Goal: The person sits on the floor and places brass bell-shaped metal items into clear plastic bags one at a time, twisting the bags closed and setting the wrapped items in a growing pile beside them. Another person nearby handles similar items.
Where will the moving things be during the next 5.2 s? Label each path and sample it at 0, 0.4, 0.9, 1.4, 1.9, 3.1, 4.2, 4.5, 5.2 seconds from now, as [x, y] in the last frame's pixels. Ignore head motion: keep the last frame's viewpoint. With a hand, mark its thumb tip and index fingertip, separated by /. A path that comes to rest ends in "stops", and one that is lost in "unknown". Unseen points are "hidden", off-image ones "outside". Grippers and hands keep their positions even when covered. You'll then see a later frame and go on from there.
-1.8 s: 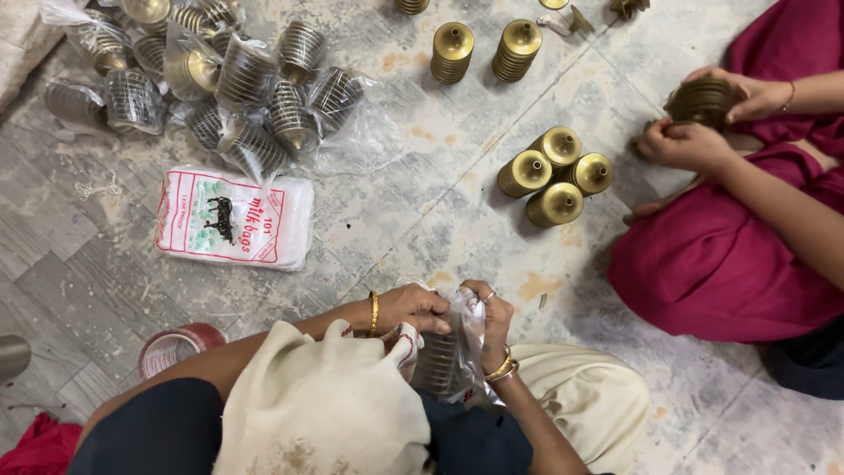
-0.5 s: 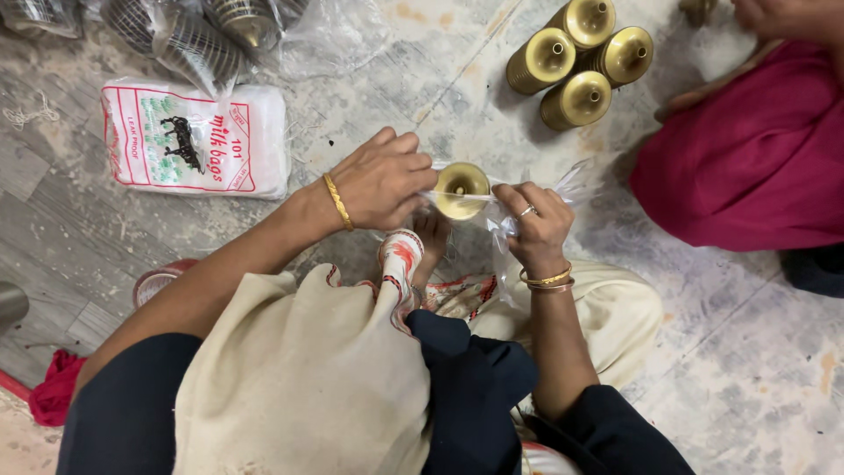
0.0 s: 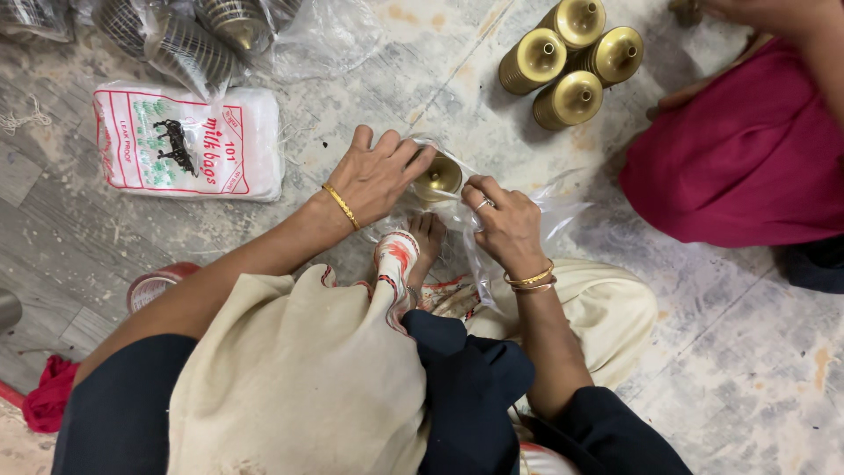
ribbed stack of brass bells: [438, 179] [446, 185] [454, 199] [475, 175] [473, 165] [472, 172] [459, 178] [438, 154] [452, 185]
clear plastic bag: [440, 179] [449, 184] [454, 198] [475, 175] [470, 169] [471, 178] [461, 181] [440, 157] [452, 188]
bunch of thin clear plastic bags: [508, 244] [512, 237] [479, 246] [483, 263] [445, 250] [464, 245] [476, 229] [528, 245] [542, 296]
left hand: [402, 176]/[430, 145] [405, 178]/[426, 153] [409, 190]/[426, 180] [440, 218]/[460, 210] [434, 183]/[461, 170] [450, 204]/[462, 194] [452, 193]/[448, 188] [428, 188]/[421, 188] [438, 229]/[430, 224]
right hand: [483, 215]/[466, 192] [491, 214]/[478, 174] [498, 189]/[493, 191] [504, 178]/[497, 179] [458, 205]/[461, 197] [473, 209]/[484, 203] [509, 191]/[507, 183] [566, 193]/[568, 191] [465, 216]/[459, 200]

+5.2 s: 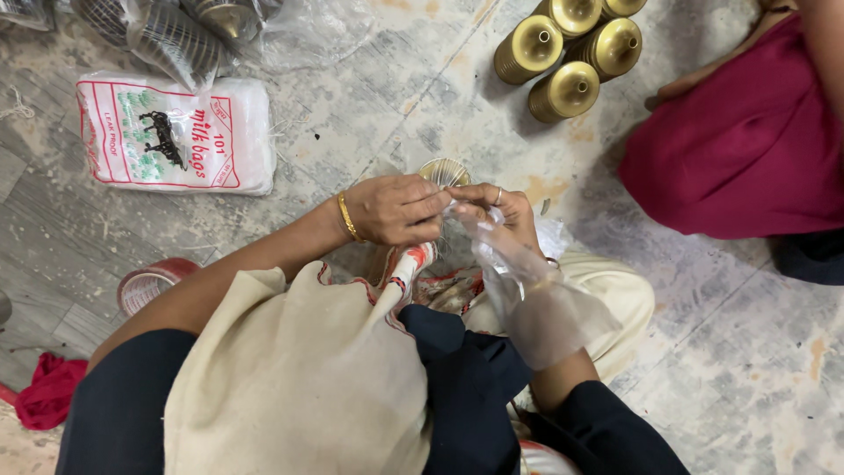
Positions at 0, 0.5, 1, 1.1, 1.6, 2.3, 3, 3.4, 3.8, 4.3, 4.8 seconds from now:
ribbed stack of brass bells: [444, 181] [444, 174] [445, 178] [448, 174] [443, 181] [409, 139] [429, 178] [439, 172] [439, 162] [434, 176] [435, 180]
clear plastic bag: [444, 183] [445, 177] [445, 181] [448, 178] [445, 182] [411, 143] [431, 180] [439, 177] [440, 167] [432, 174] [435, 182]
bunch of thin clear plastic bags: [534, 290] [560, 263] [520, 275] [520, 276] [539, 243] [588, 211] [472, 254] [452, 244] [451, 241] [445, 234] [454, 240]
left hand: [431, 224]/[423, 220] [431, 218]/[424, 218] [434, 219]/[426, 217] [434, 212]/[430, 208] [439, 196]/[439, 192] [412, 155]/[407, 155] [417, 205]/[423, 201] [421, 201]/[427, 190] [413, 182]/[421, 171] [417, 183]/[419, 172] [426, 195]/[434, 180]
right hand: [458, 211]/[451, 195] [478, 199]/[472, 189] [462, 204]/[459, 192] [467, 201]/[465, 191] [507, 187]/[508, 170] [572, 171]/[563, 177] [457, 194]/[463, 167] [460, 182]/[462, 188] [468, 176]/[466, 172] [461, 171]/[465, 152] [448, 177]/[448, 156]

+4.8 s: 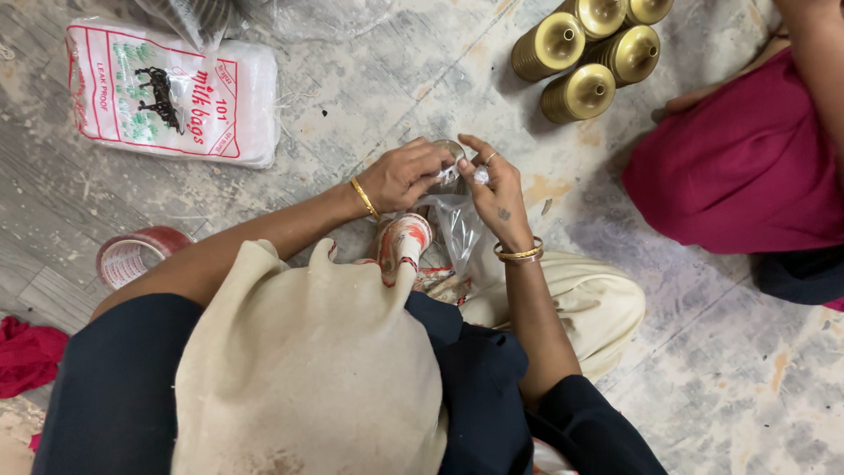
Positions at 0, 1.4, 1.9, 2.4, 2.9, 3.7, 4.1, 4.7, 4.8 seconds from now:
ribbed stack of brass bells: [447, 164] [450, 159] [455, 145] [442, 174] [448, 194] [445, 186] [451, 165] [454, 171] [455, 173]
clear plastic bag: [447, 166] [450, 162] [456, 151] [447, 175] [450, 191] [449, 183] [454, 165] [456, 170] [457, 171]
left hand: [436, 179]/[446, 164] [445, 181]/[450, 170] [436, 171]/[448, 159] [454, 201]/[462, 194] [462, 167]/[467, 159] [448, 182]/[453, 172] [447, 175]/[449, 164] [454, 185]/[454, 173] [453, 185]/[455, 174]
right hand: [461, 162]/[462, 140] [469, 166]/[472, 169] [482, 153]/[484, 159] [478, 165]/[481, 164] [471, 167]/[478, 167] [463, 177]/[487, 154] [477, 169]/[480, 159] [469, 183]/[475, 175] [474, 184]/[478, 176]

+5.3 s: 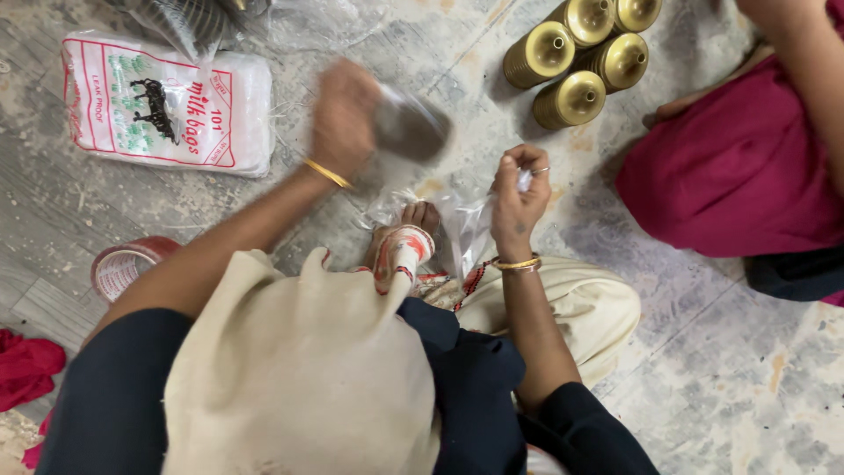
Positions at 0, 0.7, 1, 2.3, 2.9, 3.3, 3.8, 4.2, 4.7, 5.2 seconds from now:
ribbed stack of brass bells: [410, 125] [286, 52] stops
clear plastic bag: [407, 121] [286, 52] stops
clear plastic bag: hidden [462, 198] [466, 196] [434, 158] [464, 180] [464, 189] [465, 187] [461, 205] [503, 206] [543, 140]
bunch of thin clear plastic bags: [466, 227] [463, 255] [478, 255] [485, 258] [473, 240] [467, 238] [463, 241] [458, 264] [503, 273] [521, 216]
left hand: [364, 94]/[365, 85] [447, 165]/[439, 170] [447, 168]/[432, 179] [416, 117]/[412, 112] [461, 179]/[475, 147] [467, 165]/[452, 170] [473, 175]/[466, 166] [455, 143]/[454, 151] [473, 161]/[484, 145] [547, 98]/[556, 82]
right hand: [506, 156]/[508, 158] [489, 168]/[501, 149] [494, 167]/[497, 160] [466, 181]/[471, 176] [479, 177]/[485, 176] [477, 179]/[483, 177] [483, 177]/[483, 184] [518, 161]/[500, 174] [560, 185]/[577, 189] [597, 106]/[604, 88]

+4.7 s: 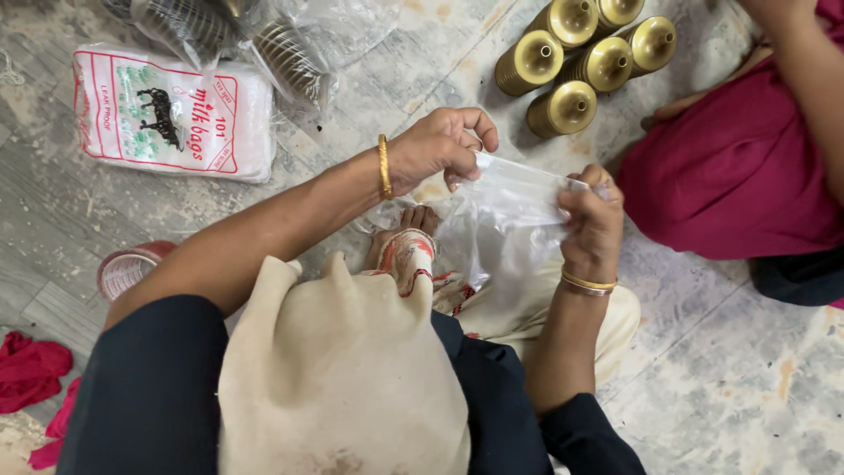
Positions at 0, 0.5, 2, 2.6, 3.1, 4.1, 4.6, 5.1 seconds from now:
ribbed stack of brass bells: [562, 110] [570, 107] [469, 192] [464, 181] [452, 149] [461, 158] [465, 164] [471, 162]
clear plastic bag: [508, 211] [547, 145] [469, 183] [462, 173] [454, 148] [462, 161] [466, 168] [469, 166]
bunch of thin clear plastic bags: [508, 277] [525, 220] [506, 219] [583, 201] [500, 236] [480, 259] [481, 259] [488, 221]
left hand: [478, 167]/[488, 151] [551, 103]/[559, 88] [456, 164]/[455, 166] [448, 166]/[453, 137] [422, 148]/[440, 130] [452, 201]/[478, 194] [449, 186]/[467, 173] [452, 177]/[463, 175]
right hand: [564, 190]/[581, 194] [600, 111]/[607, 93] [493, 162]/[493, 165] [493, 175]/[496, 163] [502, 159]/[499, 170] [478, 186]/[478, 184] [475, 184]/[474, 191] [469, 184]/[472, 185]

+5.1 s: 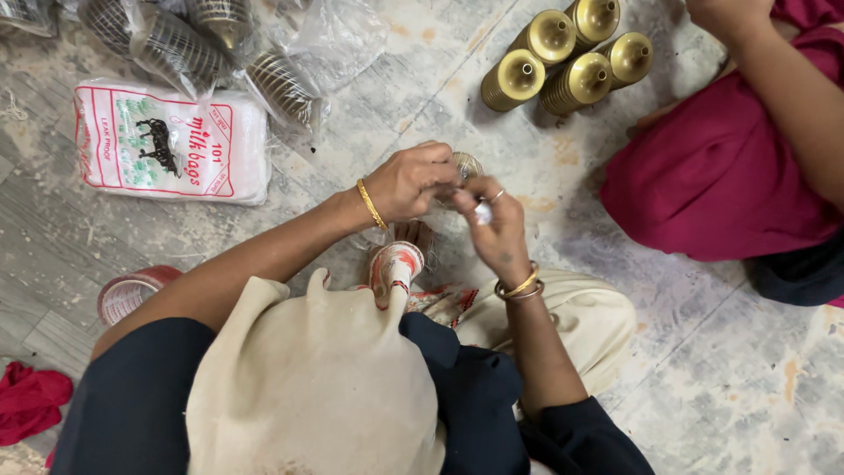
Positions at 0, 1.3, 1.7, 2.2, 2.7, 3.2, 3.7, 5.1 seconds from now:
ribbed stack of brass bells: [460, 173] [455, 209] [455, 184] [436, 197] [445, 225] [452, 240] [461, 186] [441, 193]
clear plastic bag: [460, 177] [457, 209] [459, 184] [439, 197] [448, 221] [453, 234] [461, 186] [443, 193]
bunch of thin clear plastic bags: [481, 231] [470, 270] [485, 238] [471, 271] [466, 269] [488, 286] [522, 220] [483, 231]
left hand: [444, 189]/[455, 186] [438, 211]/[457, 197] [430, 217]/[443, 200] [447, 238]/[460, 224] [447, 197]/[454, 190] [444, 217]/[459, 207] [447, 197]/[447, 186] [443, 211]/[447, 199]
right hand: [461, 195]/[464, 196] [467, 199]/[469, 191] [490, 186]/[491, 185] [471, 198]/[472, 202] [459, 197]/[462, 198] [469, 211]/[483, 184] [465, 202]/[485, 193] [463, 208]/[464, 204]

